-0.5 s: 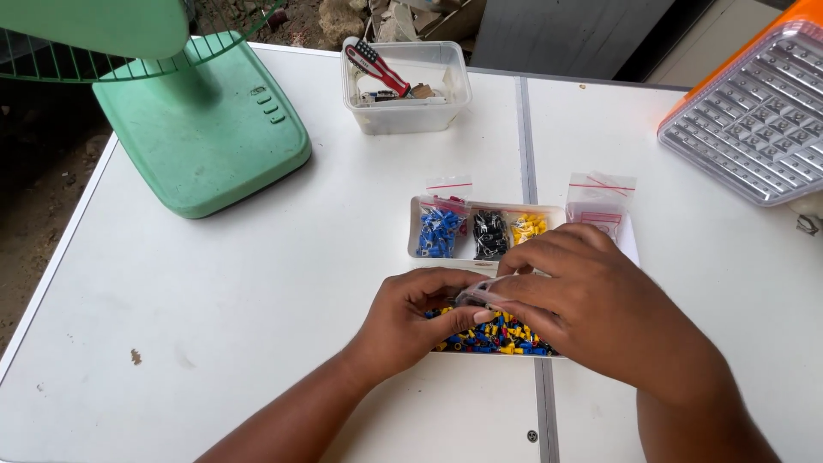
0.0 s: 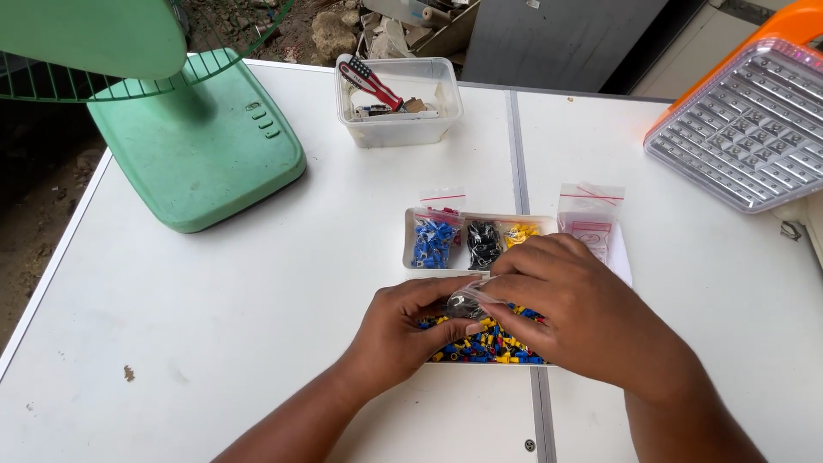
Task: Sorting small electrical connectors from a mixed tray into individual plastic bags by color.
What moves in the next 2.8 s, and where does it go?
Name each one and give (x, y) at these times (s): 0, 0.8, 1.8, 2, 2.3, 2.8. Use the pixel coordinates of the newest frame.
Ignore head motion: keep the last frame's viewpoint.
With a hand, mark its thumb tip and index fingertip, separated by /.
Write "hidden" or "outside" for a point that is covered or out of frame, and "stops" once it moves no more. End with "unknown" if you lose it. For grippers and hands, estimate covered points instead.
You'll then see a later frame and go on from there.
small clear zip bag of black connectors: (468, 302) (467, 307) (460, 279) (457, 269) (446, 260) (441, 251)
left hand: (476, 327)/(480, 280) (480, 332)/(483, 294) (466, 305)/(467, 269) (464, 300)/(463, 269) (455, 291)/(448, 258) (447, 281)/(438, 253)
right hand: (487, 304)/(487, 300) (495, 317)/(472, 305) (532, 305)/(523, 303) (500, 310)/(502, 320) (457, 325)/(456, 328) (418, 333)/(431, 331)

